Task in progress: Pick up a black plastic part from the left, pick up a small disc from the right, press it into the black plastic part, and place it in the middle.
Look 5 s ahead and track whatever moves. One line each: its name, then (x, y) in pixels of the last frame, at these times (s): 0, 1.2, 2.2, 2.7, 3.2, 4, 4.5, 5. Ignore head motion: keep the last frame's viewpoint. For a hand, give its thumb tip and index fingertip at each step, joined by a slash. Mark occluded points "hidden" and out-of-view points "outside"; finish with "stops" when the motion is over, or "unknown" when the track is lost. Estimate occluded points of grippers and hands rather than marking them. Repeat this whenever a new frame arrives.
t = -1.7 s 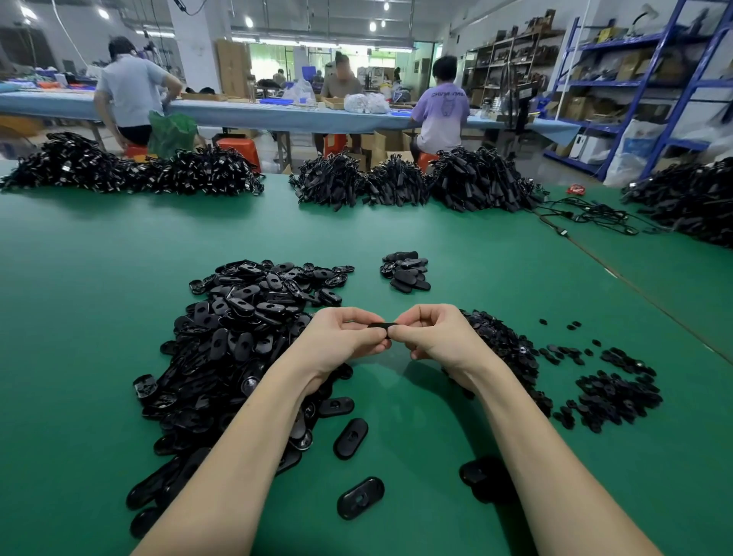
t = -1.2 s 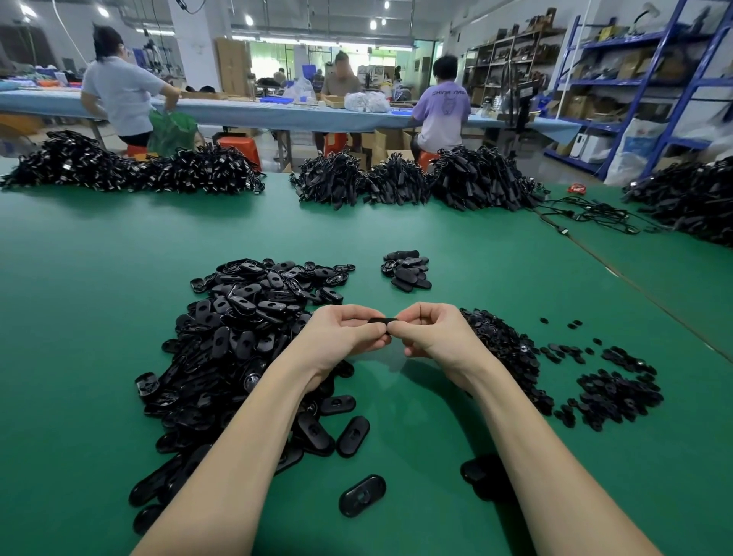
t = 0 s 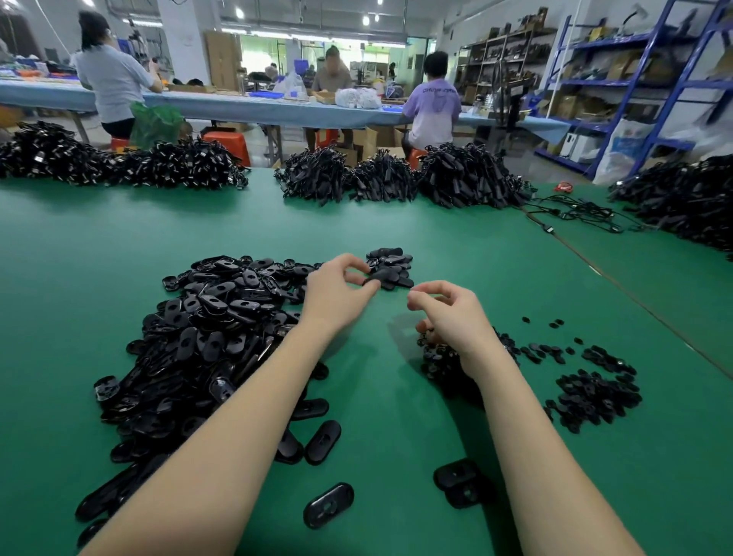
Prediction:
black oval plastic part: hidden hidden (345, 311) (373, 329) (372, 320) (371, 311) stops
left hand: (378, 279)/(371, 272) (361, 319)/(358, 306) (352, 304)/(359, 291) (372, 332)/(378, 319) (367, 324)/(364, 318) (366, 321)/(364, 309) stops
right hand: (409, 293)/(410, 293) (385, 321)/(384, 325) (376, 330)/(375, 333) (424, 330)/(415, 326) (421, 339)/(420, 339) (384, 305)/(385, 290) (381, 305)/(385, 302) (378, 307)/(380, 305)

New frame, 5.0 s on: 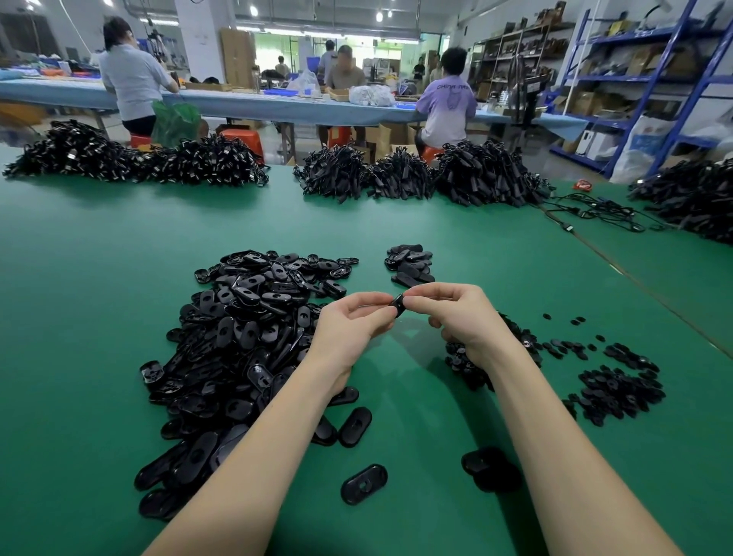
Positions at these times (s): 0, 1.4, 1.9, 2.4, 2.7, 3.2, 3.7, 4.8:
left hand: (395, 312)/(392, 302) (394, 310)/(393, 299) (388, 317)/(389, 308) (387, 322)/(390, 312) (386, 323)/(390, 312) (385, 324)/(387, 314) (396, 316)/(396, 305) (415, 274)/(410, 277)
right hand: (403, 301)/(405, 299) (396, 310)/(401, 299) (395, 314)/(396, 308) (392, 321)/(398, 318) (392, 321)/(399, 318) (391, 322)/(397, 319) (408, 302)/(408, 298) (423, 303)/(422, 309)

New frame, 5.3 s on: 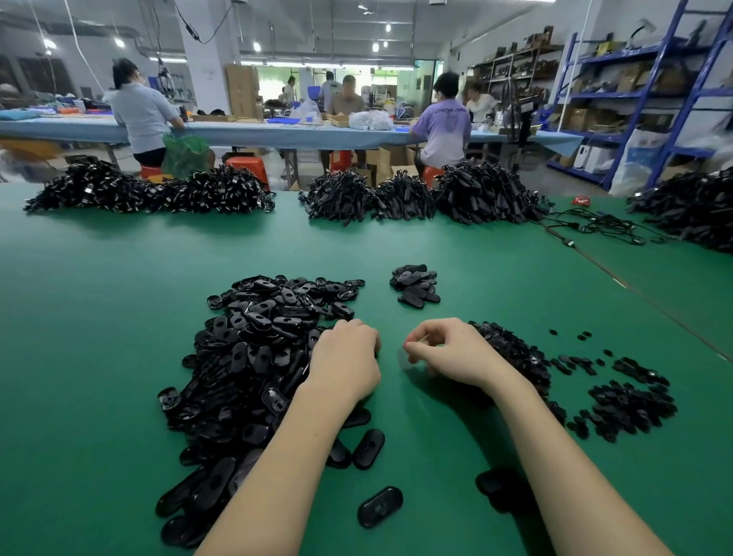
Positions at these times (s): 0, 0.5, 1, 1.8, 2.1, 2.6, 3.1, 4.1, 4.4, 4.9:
black oval plastic part: hidden (379, 341) (403, 342) (401, 329) (398, 326) (398, 324) (393, 327) (394, 324) stops
small black disc: hidden hidden hidden (435, 330) (425, 316) (416, 320) (403, 326) hidden hidden hidden
left hand: (371, 350)/(381, 337) (375, 334)/(384, 326) (404, 334)/(407, 326) (402, 335)/(404, 328) (403, 337)/(394, 322) (403, 339)/(398, 310) (390, 323)/(385, 319) (400, 331)/(393, 319) stops
right hand: (410, 346)/(408, 351) (423, 334)/(421, 338) (461, 352)/(452, 350) (437, 323)/(435, 324) (423, 315)/(423, 315) (416, 323)/(417, 317) (405, 329)/(406, 325) (403, 326)/(404, 325) (401, 325)/(403, 323) (401, 326)/(407, 317)

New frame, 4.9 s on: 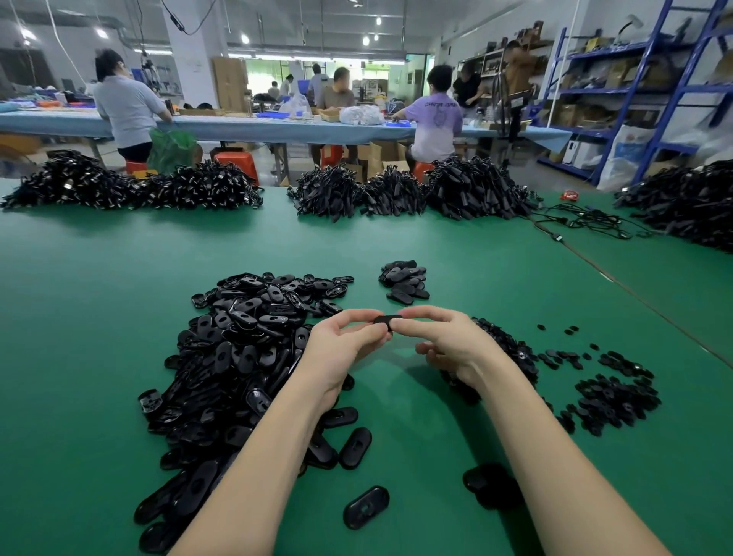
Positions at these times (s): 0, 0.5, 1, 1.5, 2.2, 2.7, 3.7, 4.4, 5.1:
black oval plastic part: (387, 321) (393, 320) (382, 327) (381, 330) (379, 333) (390, 324) (410, 277) hidden hidden
left hand: (385, 331)/(381, 317) (385, 326)/(383, 315) (384, 335)/(377, 328) (383, 339)/(377, 332) (380, 344)/(376, 337) (385, 334)/(388, 323) (406, 281)/(407, 277) (379, 286)/(380, 286) (348, 333)/(357, 318)
right hand: (389, 322)/(396, 313) (395, 322)/(389, 320) (387, 330)/(392, 327) (387, 333)/(393, 332) (386, 339)/(392, 337) (400, 320)/(401, 317) (434, 309)/(432, 313) (426, 317)/(424, 321) (412, 326)/(410, 331)

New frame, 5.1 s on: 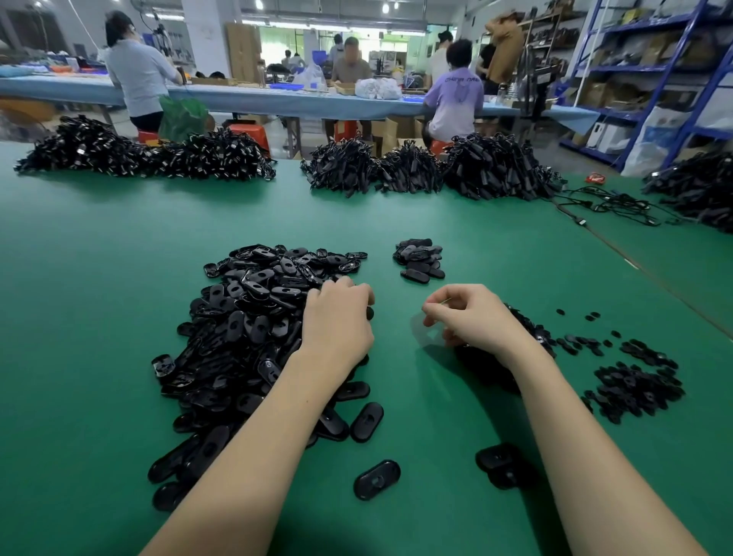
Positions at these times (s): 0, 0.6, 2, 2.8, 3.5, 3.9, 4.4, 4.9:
black oval plastic part: (369, 312) (412, 318) (392, 298) (401, 298) (404, 299) (402, 298) (393, 301) (390, 311)
left hand: (362, 309)/(371, 294) (404, 309)/(406, 308) (400, 307)/(388, 285) (402, 302)/(397, 285) (407, 307)/(404, 288) (405, 305)/(403, 288) (398, 310)/(387, 294) (392, 320)/(389, 309)
right hand: (428, 304)/(425, 310) (450, 336)/(451, 333) (417, 297)/(418, 290) (410, 303)/(412, 299) (409, 305)/(412, 303) (406, 302)/(411, 300) (399, 304)/(407, 304) (400, 314)/(404, 314)

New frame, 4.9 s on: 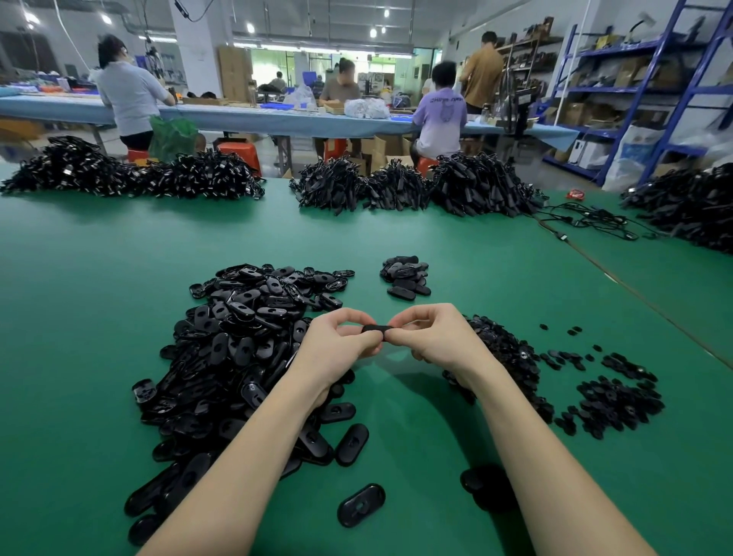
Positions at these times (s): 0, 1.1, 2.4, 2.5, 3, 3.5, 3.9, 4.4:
black oval plastic part: (376, 330) (377, 329) (409, 268) (407, 272) hidden hidden hidden hidden
left hand: (377, 339)/(375, 328) (379, 340)/(376, 329) (407, 271)/(402, 267) (407, 273)/(400, 267) (420, 319)/(413, 319) (367, 337)/(358, 315) (351, 328)/(354, 322) (371, 329)/(382, 320)
right hand: (385, 333)/(389, 333) (384, 332)/(391, 332) (436, 304)/(435, 309) (439, 301)/(436, 307) (423, 320)/(423, 325) (414, 327)/(412, 333) (436, 316)/(433, 325) (431, 345)/(429, 342)

